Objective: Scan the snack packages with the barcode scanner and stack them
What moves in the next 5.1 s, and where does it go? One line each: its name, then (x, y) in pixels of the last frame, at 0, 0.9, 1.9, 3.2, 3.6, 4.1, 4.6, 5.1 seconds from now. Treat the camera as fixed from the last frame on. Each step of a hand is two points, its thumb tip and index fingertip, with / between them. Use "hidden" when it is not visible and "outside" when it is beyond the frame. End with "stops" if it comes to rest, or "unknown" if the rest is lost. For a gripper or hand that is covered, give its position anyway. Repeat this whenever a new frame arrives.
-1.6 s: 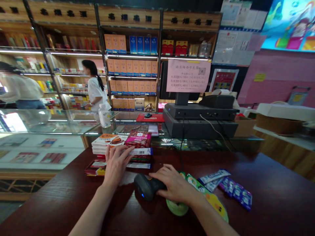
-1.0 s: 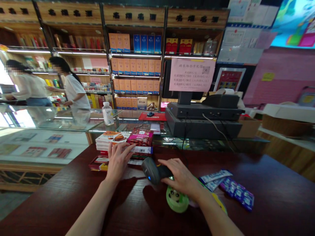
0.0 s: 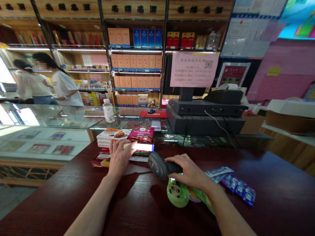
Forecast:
black handheld barcode scanner: (162, 167) (154, 183) stops
long blue and white snack packet: (141, 147) (144, 149) (141, 161) stops
left hand: (133, 149)/(136, 142) (135, 150)/(138, 142) (135, 162)/(139, 157) (130, 164)/(135, 159) (129, 159)/(137, 156) (141, 154)/(146, 154) (171, 153)/(175, 154) (203, 169)/(206, 164)
right hand: (170, 176)/(165, 162) (163, 188)/(155, 177) (157, 165)/(155, 160) (150, 165)/(151, 170) (166, 160)/(164, 162) (188, 162)/(185, 163) (221, 167)/(211, 164) (235, 173)/(220, 166)

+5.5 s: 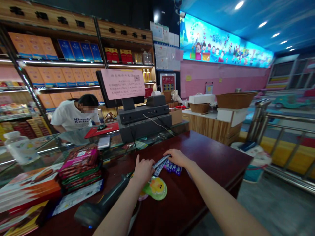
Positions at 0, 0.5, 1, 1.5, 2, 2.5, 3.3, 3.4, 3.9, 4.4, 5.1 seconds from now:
black handheld barcode scanner: (102, 206) (102, 206) (102, 206) (102, 206) (102, 206) (102, 206) (102, 206) (102, 206) (102, 206) (102, 206) (99, 199)
long blue and white snack packet: (161, 161) (156, 158) (132, 155) (92, 174) (81, 180) (79, 181) (86, 183) (87, 181) (86, 180) (77, 181) (72, 178)
left hand: (153, 170)/(155, 166) (147, 162)/(150, 161) (119, 157)/(123, 153) (74, 180)/(77, 171) (64, 188)/(69, 185) (64, 193)/(65, 179) (72, 197)/(75, 183) (73, 197)/(75, 184) (69, 195)/(73, 183) (58, 196)/(61, 185) (52, 197)/(54, 185)
right hand: (170, 158)/(163, 156) (164, 154)/(161, 154) (144, 151)/(141, 148) (112, 164)/(109, 159) (107, 173)/(98, 169) (106, 174)/(101, 170) (108, 174)/(103, 169) (109, 173)/(104, 168) (112, 171)/(104, 165) (117, 194)/(107, 188) (111, 200)/(102, 191)

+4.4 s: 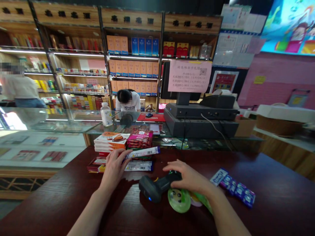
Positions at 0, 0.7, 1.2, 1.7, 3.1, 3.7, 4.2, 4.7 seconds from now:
black handheld barcode scanner: (156, 187) (158, 178) (163, 165) (163, 166) (155, 188) (159, 192) stops
long blue and white snack packet: (143, 153) (139, 149) (139, 148) (139, 149) (139, 149) (141, 151) (149, 156) (154, 159)
left hand: (129, 158)/(131, 150) (126, 156)/(127, 148) (125, 155)/(126, 148) (126, 156)/(127, 147) (126, 155)/(127, 148) (128, 157)/(129, 149) (134, 160)/(136, 153) (138, 162)/(141, 154)
right hand: (172, 182)/(163, 171) (168, 184)/(161, 172) (173, 175)/(168, 156) (174, 174)/(167, 152) (168, 195)/(157, 178) (170, 196)/(160, 177) (171, 164)/(165, 155) (170, 163)/(165, 155)

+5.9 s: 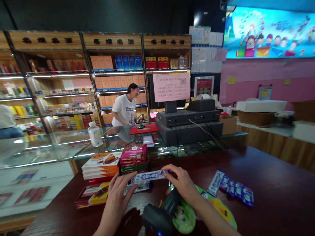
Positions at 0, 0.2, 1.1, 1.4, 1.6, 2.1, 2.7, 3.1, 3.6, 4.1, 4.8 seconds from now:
long blue and white snack packet: (149, 176) (149, 176) (138, 182) (136, 184) (135, 184) (134, 183) (136, 185) (145, 187) stops
left hand: (135, 186)/(135, 175) (133, 185)/(134, 175) (124, 185)/(126, 177) (121, 186)/(124, 179) (121, 186)/(124, 180) (121, 186)/(125, 179) (122, 188)/(128, 182) (132, 185)/(137, 176) (149, 178)/(154, 174) (192, 175)/(196, 173) (217, 190)/(211, 180)
right hand: (165, 175)/(161, 172) (164, 179)/(161, 171) (156, 181)/(153, 176) (153, 182)/(150, 179) (152, 180)/(149, 179) (151, 177)/(147, 179) (154, 177)/(150, 179) (169, 175)/(165, 176) (199, 174)/(193, 174) (220, 173)/(212, 173) (227, 174)/(218, 173)

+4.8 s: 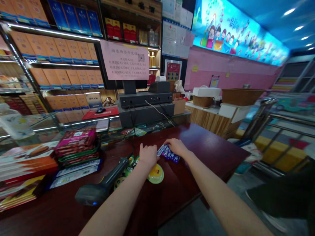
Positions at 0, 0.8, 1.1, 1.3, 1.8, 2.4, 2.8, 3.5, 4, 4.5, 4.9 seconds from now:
black handheld barcode scanner: (102, 187) (102, 187) (102, 187) (102, 187) (102, 187) (102, 187) (102, 187) (102, 187) (103, 188) (105, 170) (105, 165)
long blue and white snack packet: (161, 150) (148, 141) (132, 142) (120, 144) (93, 154) (96, 156) (94, 159) (83, 159) (79, 158) (79, 158) (77, 158)
left hand: (158, 157)/(156, 150) (138, 145)/(143, 138) (119, 147)/(124, 140) (105, 151)/(110, 142) (77, 163)/(80, 155) (77, 166)/(82, 155) (79, 168)/(82, 158) (65, 168)/(68, 159) (61, 169)/(63, 159) (59, 169)/(61, 159) (57, 169)/(59, 159)
right hand: (169, 144)/(164, 145) (157, 142)/(153, 138) (143, 143)/(139, 138) (133, 144)/(129, 139) (109, 150)/(107, 149) (109, 153)/(108, 149) (108, 155)/(107, 151) (115, 167)/(111, 159) (116, 185)/(101, 179) (113, 172)/(103, 163) (112, 168)/(104, 155)

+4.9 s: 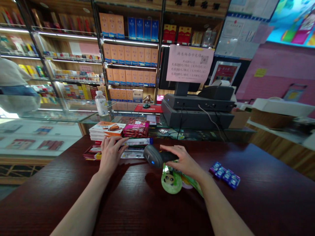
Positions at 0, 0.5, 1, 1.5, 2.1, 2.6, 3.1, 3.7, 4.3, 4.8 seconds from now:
black handheld barcode scanner: (158, 157) (159, 159) (158, 169) (161, 174) stops
long blue and white snack packet: (138, 142) (137, 142) (139, 143) (141, 145) (142, 146) (142, 146) (137, 149) (136, 153) stops
left hand: (126, 145)/(128, 138) (126, 146)/(128, 139) (127, 146)/(128, 138) (129, 147)/(131, 140) (130, 148)/(133, 142) (130, 148)/(133, 142) (128, 147)/(129, 142) (127, 155)/(129, 150) (123, 156)/(126, 152) (122, 155)/(126, 151)
right hand: (166, 163)/(160, 147) (165, 163)/(159, 152) (167, 171)/(157, 159) (170, 182)/(160, 163) (161, 153)/(155, 143) (154, 149)/(152, 147) (151, 148)/(150, 149) (152, 153)/(150, 153) (151, 157)/(147, 154) (150, 157)/(147, 155)

